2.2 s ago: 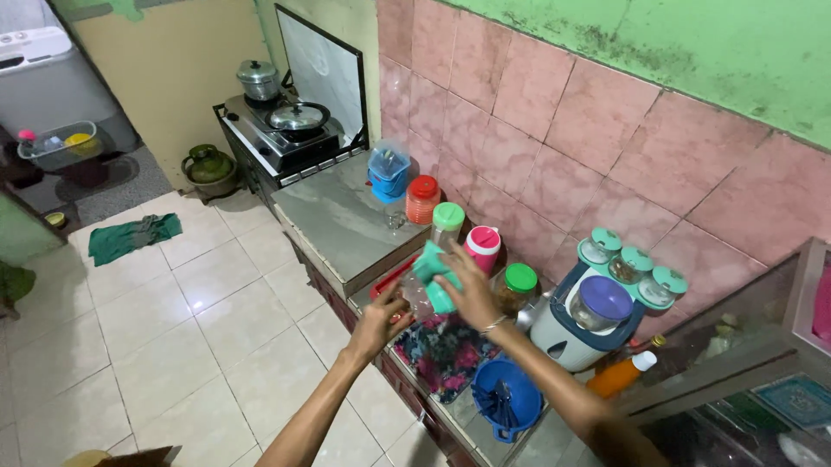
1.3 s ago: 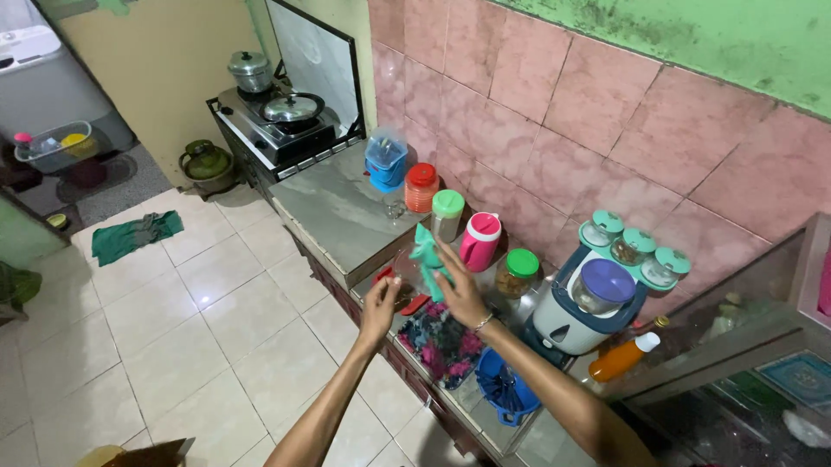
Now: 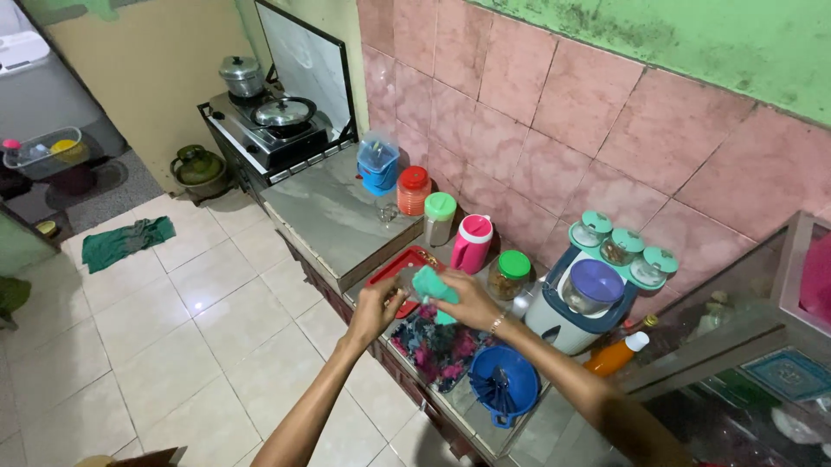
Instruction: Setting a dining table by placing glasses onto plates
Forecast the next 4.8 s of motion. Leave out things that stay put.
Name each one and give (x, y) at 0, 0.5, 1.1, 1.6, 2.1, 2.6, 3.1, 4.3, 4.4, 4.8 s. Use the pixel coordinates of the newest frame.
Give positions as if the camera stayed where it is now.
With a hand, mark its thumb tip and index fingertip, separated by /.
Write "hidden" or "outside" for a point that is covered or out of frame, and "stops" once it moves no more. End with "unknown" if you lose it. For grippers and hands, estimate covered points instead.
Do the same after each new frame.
teal cloth: (435, 291) (414, 279) (450, 249) (424, 249) (415, 259) (426, 241) (406, 259) (411, 281) (403, 283) (428, 265)
clear glass mug: (410, 285) (410, 291) (414, 277) (412, 272) (414, 274) (412, 268) (406, 276) (421, 300) (423, 304) (414, 287)
left hand: (406, 296)/(406, 289) (414, 304)/(412, 303) (400, 285)/(402, 291) (401, 279)/(409, 285) (409, 279)/(417, 282) (402, 281)/(405, 285) (401, 276)/(402, 283) (409, 305)/(408, 303) (408, 308)/(408, 307) (408, 293)/(407, 291)
right hand: (430, 302)/(427, 281) (430, 286)/(414, 268) (444, 263)/(456, 234) (427, 264)/(426, 232) (416, 269)/(406, 249) (431, 261)/(428, 234) (410, 278)/(403, 256) (432, 309)/(407, 271) (426, 298)/(402, 286) (425, 278)/(431, 254)

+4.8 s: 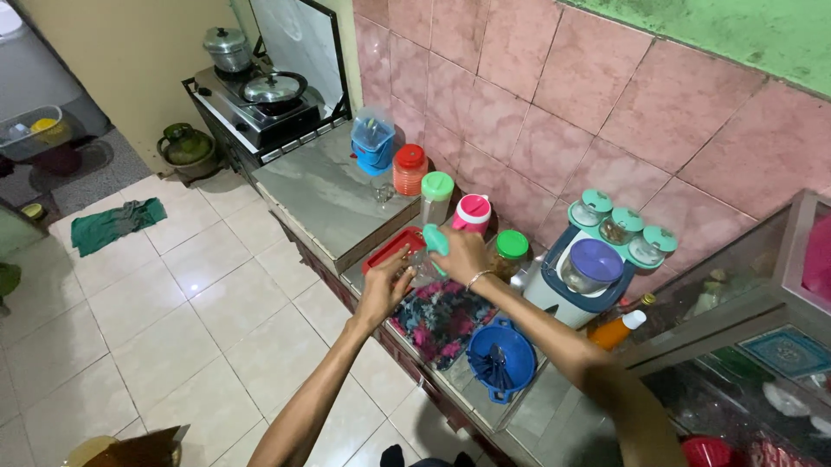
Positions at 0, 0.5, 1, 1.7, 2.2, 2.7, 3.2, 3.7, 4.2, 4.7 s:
teal cloth: (436, 244) (407, 248) (452, 231) (559, 225) (595, 235) (602, 266) (602, 266) (602, 266) (602, 266) hidden
clear glass mug: (422, 266) (427, 257) (431, 248) (522, 248) (555, 247) (540, 248) (492, 263) (405, 278) (309, 313) (213, 361)
left hand: (416, 272)/(414, 269) (407, 259)/(413, 261) (418, 252)/(425, 259) (501, 260)/(504, 264) (544, 258)/(546, 264) (550, 267)/(543, 266) (488, 282)/(477, 246) (412, 300)/(387, 266) (324, 335)/(285, 309) (228, 382)/(182, 365)
right hand: (431, 257)/(438, 233) (413, 276)/(401, 246) (455, 232)/(456, 207) (576, 239)/(566, 222) (595, 254)/(600, 234) (535, 275)/(553, 243) (487, 287)/(499, 249) (422, 288)/(420, 262) (332, 321)/(332, 315) (241, 355)/(239, 354)

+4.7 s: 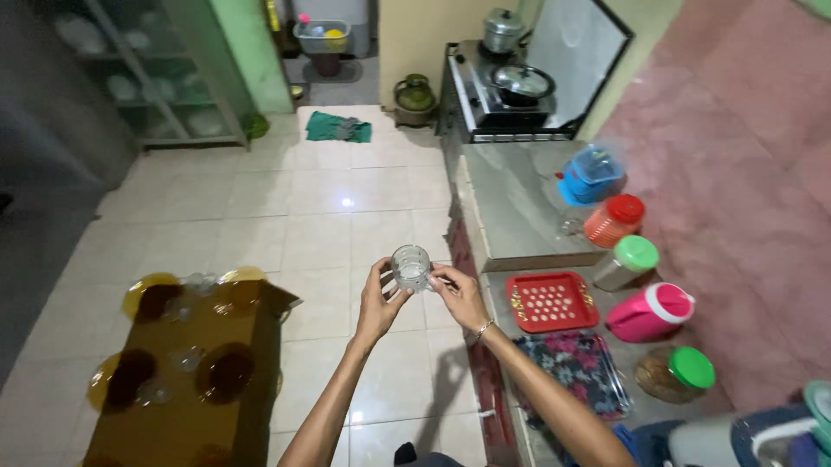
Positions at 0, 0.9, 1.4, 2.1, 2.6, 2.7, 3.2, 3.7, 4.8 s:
clear glass mug: (412, 269) (282, 277) (224, 309) (104, 409) (51, 447) (40, 452) (85, 447) (110, 457) (134, 460)
left hand: (414, 292)/(393, 258) (298, 296)/(260, 277) (248, 324)/(198, 323) (149, 413)/(80, 422) (98, 452)/(30, 463) (91, 455)/(22, 466) (120, 443)/(69, 466) (133, 456)/outside (150, 462)/outside
right hand: (430, 278)/(428, 276) (305, 278)/(304, 279) (247, 304)/(245, 305) (151, 389)/(148, 388) (107, 426)/(107, 423) (100, 427)/(98, 427) (121, 425)/(121, 427) (135, 436)/(134, 439) (140, 448)/(134, 448)

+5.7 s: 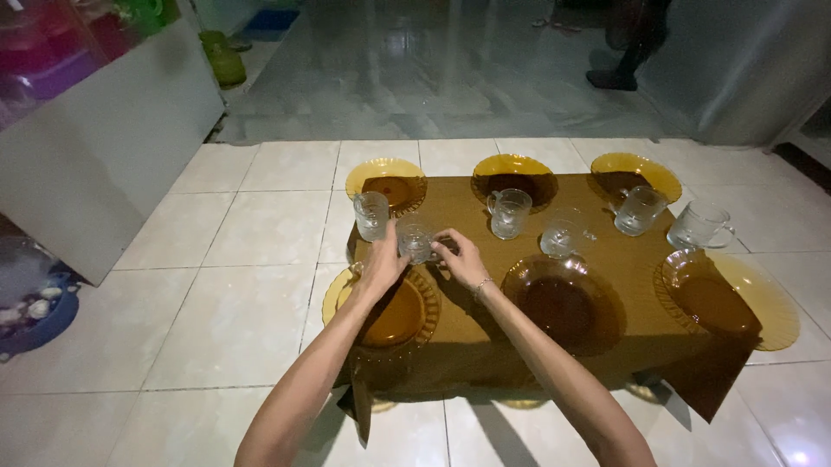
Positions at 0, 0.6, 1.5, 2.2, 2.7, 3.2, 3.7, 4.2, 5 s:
clear glass mug: (415, 239) (419, 239) (419, 239) (425, 233) (422, 237) (423, 240) (441, 214) stops
left hand: (415, 262)/(402, 227) (405, 220)/(383, 213) (377, 234)/(363, 209) (414, 243)/(401, 217) (408, 255)/(403, 226) (409, 255)/(405, 231) (393, 221)/(398, 206) (372, 172)/(372, 146) unknown
right hand: (432, 245)/(432, 237) (437, 215)/(441, 209) (382, 174)/(389, 180) (445, 215)/(448, 220) (438, 240)/(441, 226) (434, 243)/(434, 226) (451, 233)/(455, 215) (491, 203)/(489, 178) outside

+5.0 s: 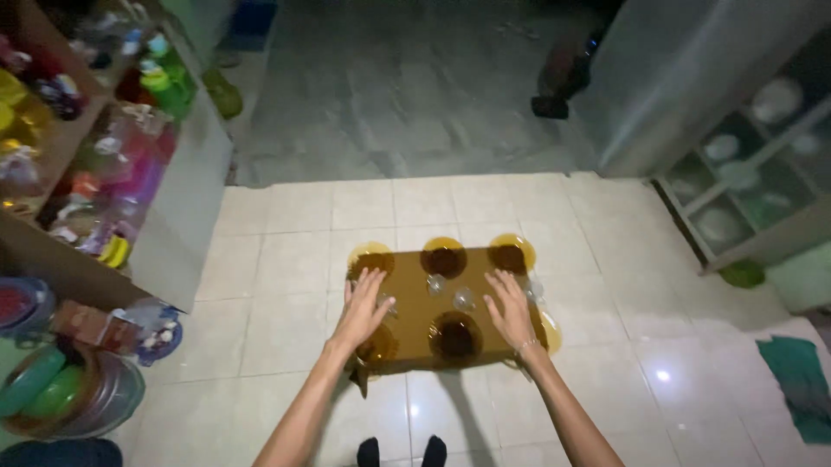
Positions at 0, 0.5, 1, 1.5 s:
left hand: (395, 300)/(386, 274) (453, 307)/(452, 277) (519, 338)/(533, 312) (572, 422)/(603, 409)
right hand: (487, 297)/(485, 274) (555, 327)/(557, 310) (599, 404)/(615, 389) outside

